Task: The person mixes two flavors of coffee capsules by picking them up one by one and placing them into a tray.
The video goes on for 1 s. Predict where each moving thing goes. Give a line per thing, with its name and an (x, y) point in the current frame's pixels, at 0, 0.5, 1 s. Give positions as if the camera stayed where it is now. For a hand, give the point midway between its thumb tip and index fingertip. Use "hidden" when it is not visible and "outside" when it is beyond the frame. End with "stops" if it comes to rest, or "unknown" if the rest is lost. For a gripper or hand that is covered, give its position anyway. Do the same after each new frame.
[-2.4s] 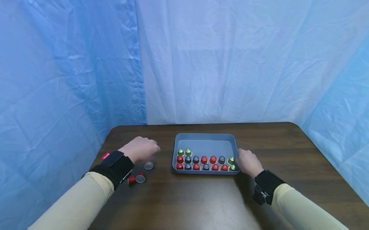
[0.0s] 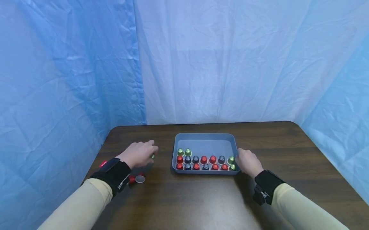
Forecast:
left hand: (153, 160) (154, 152) unknown

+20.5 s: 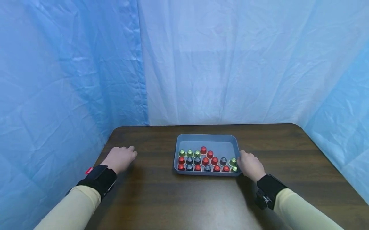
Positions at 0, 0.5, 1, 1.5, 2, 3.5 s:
red coffee capsule: hidden (162, 152) (199, 151) (224, 156) (229, 155) hidden
left hand: (130, 159) (162, 154) (198, 153) (222, 157) (228, 156) unknown

